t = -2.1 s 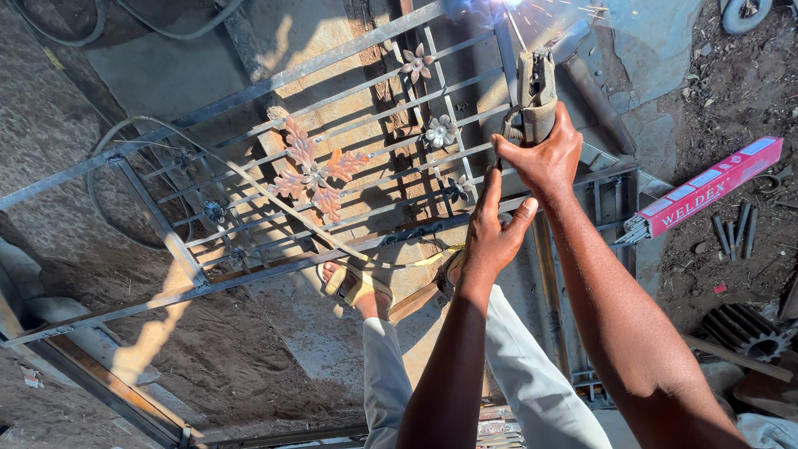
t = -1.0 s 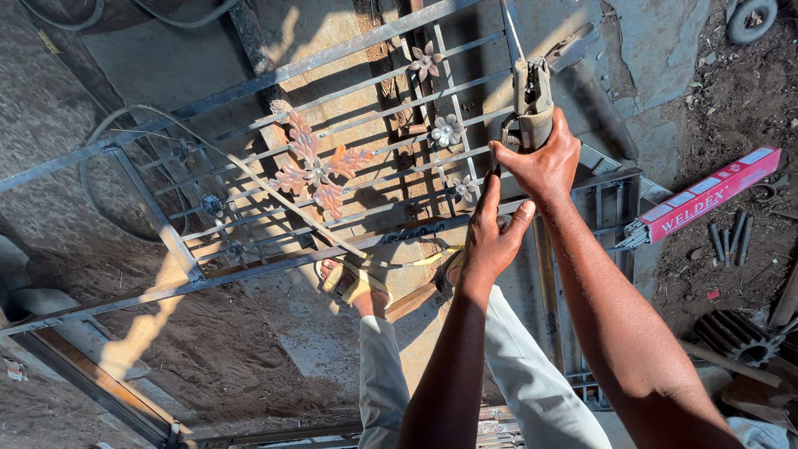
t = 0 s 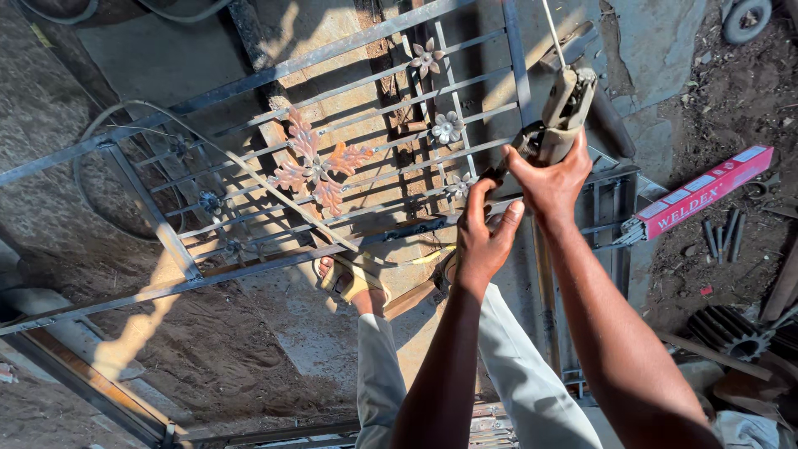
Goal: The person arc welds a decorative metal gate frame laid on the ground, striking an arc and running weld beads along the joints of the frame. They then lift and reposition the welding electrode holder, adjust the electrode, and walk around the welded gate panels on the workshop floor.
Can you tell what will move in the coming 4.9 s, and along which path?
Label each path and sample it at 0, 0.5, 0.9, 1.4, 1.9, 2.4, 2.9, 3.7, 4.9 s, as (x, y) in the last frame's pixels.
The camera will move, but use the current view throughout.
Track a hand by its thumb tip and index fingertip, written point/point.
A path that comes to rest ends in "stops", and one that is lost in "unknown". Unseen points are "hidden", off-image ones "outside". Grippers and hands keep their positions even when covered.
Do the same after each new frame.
welding electrode holder with rod and cable: (551, 131) (491, 299) (360, 353) (173, 412) outside outside outside (74, 448) (102, 443)
left hand: (520, 205)/(492, 177) (456, 329)/(455, 334) (341, 387)/(347, 401) outside outside outside outside (76, 441)/outside (116, 437)/outside
right hand: (506, 145)/(548, 123) (459, 313)/(478, 296) (336, 386)/(352, 345) outside/(188, 377) (572, 434)/outside outside/(536, 445) outside outside outside

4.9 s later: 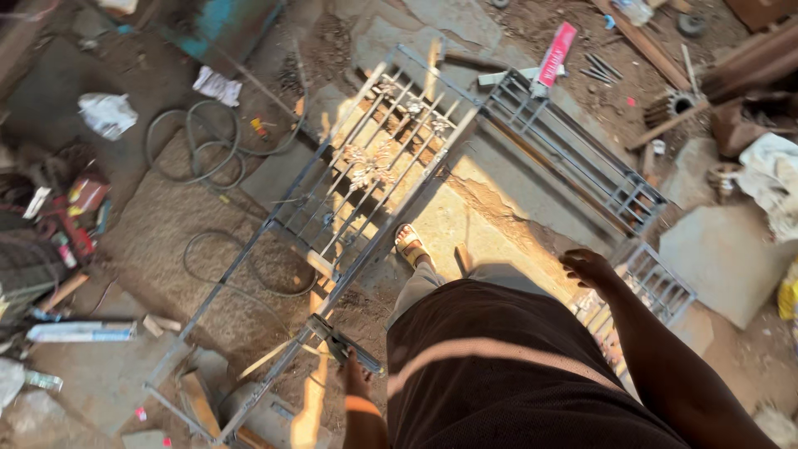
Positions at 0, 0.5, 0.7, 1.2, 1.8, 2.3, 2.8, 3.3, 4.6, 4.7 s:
welding electrode holder with rod and cable: (343, 343) (321, 410) (303, 445) outside outside outside outside outside (114, 230) (133, 226)
left hand: (349, 335)/(353, 352) (330, 404)/(337, 417) (313, 439)/(325, 447) outside outside outside outside outside (104, 242)/(96, 238) (123, 231)/(110, 229)
right hand: (555, 253)/(560, 249) (518, 292)/(518, 286) (514, 332)/(523, 329) (535, 302)/(527, 294) (401, 292)/(405, 286) (370, 311)/(382, 300) (295, 322)/(307, 317) (249, 300)/(257, 295) (206, 332)/(221, 338) (214, 304)/(234, 315)

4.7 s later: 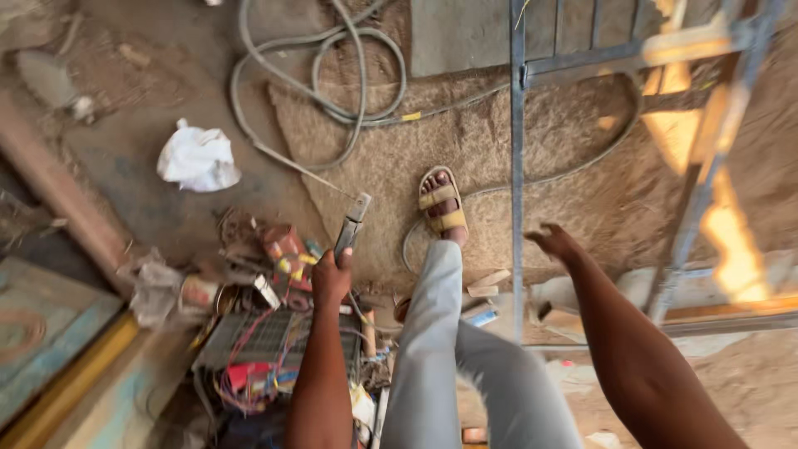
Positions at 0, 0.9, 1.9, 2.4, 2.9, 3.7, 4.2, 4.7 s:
welding electrode holder with rod and cable: (349, 231) (370, 190) (370, 190) (370, 190) (370, 190) hidden hidden hidden
decorative metal gate panel: (636, 52) (693, 60) outside hidden hidden outside stops
left hand: (350, 244)/(336, 252) (351, 201)/(357, 206) (417, 254)/(409, 250) (413, 198)/(403, 192) (438, 200)/(427, 190) (645, 159)/(610, 162) outside outside
right hand: (518, 228)/(540, 219) (538, 242)/(560, 239) outside unknown

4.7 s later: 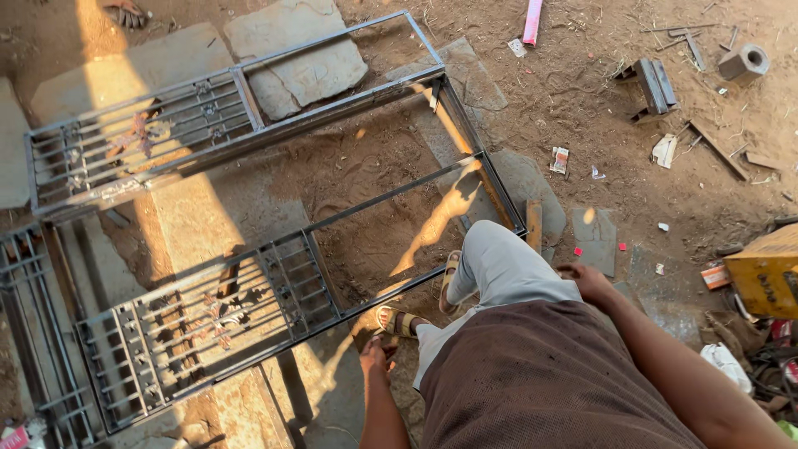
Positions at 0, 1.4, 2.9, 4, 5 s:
decorative metal gate panel: (247, 100) (247, 100) (247, 100) (247, 100) (315, 80)
left hand: (375, 327)/(383, 326) (336, 206)/(335, 218) (358, 118)/(353, 132) (365, 10)/(362, 20) (349, 9)/(342, 37)
right hand: (548, 278)/(551, 266) (523, 163)/(521, 171) (515, 167)/(511, 179) outside/(413, 2) (372, 33)/(375, 24)

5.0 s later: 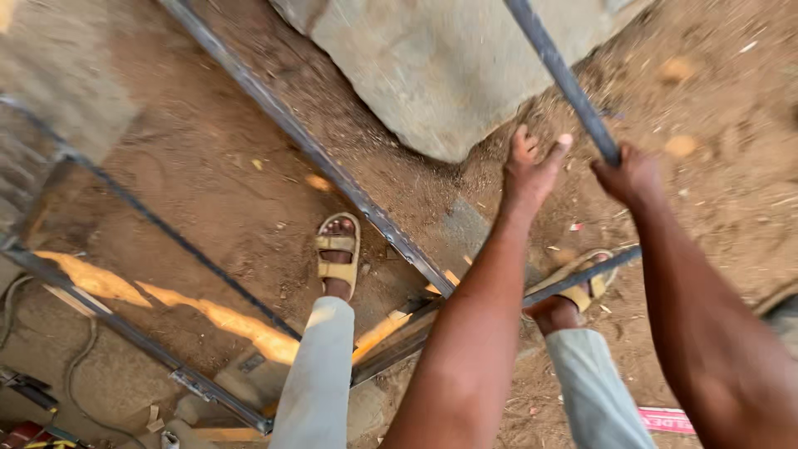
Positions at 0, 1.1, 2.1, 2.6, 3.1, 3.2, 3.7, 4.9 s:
decorative metal gate panel: (411, 50) (143, 65) (243, 205) (281, 200) (71, 97) stops
left hand: (586, 120)/(522, 102) (382, 279)/(346, 273) outside outside outside outside outside outside
right hand: (575, 156)/(605, 157) (425, 348)/(425, 372) (303, 325)/(329, 329) (317, 301)/(340, 308) (356, 337)/(373, 319) (391, 372)/(399, 353) outside outside

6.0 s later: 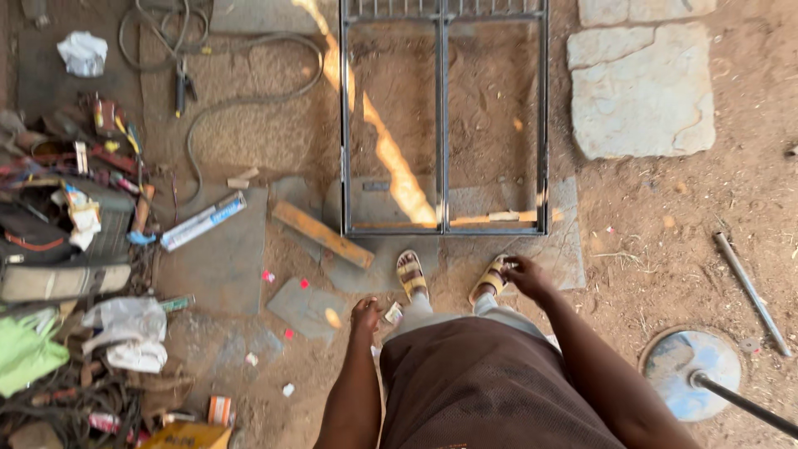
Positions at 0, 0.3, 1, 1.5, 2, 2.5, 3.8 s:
left hand: (381, 288)/(382, 287) (390, 288)/(388, 275) (399, 291)/(397, 276) (405, 301)/(400, 287) (404, 292)/(399, 277) (399, 297)/(395, 284) (410, 318)/(405, 307)
right hand: (496, 265)/(500, 253) (507, 285)/(512, 278) (518, 281)/(530, 268) (524, 287)/(536, 277) (524, 292)/(536, 282) (525, 292)/(536, 281) (554, 176)/(545, 181)

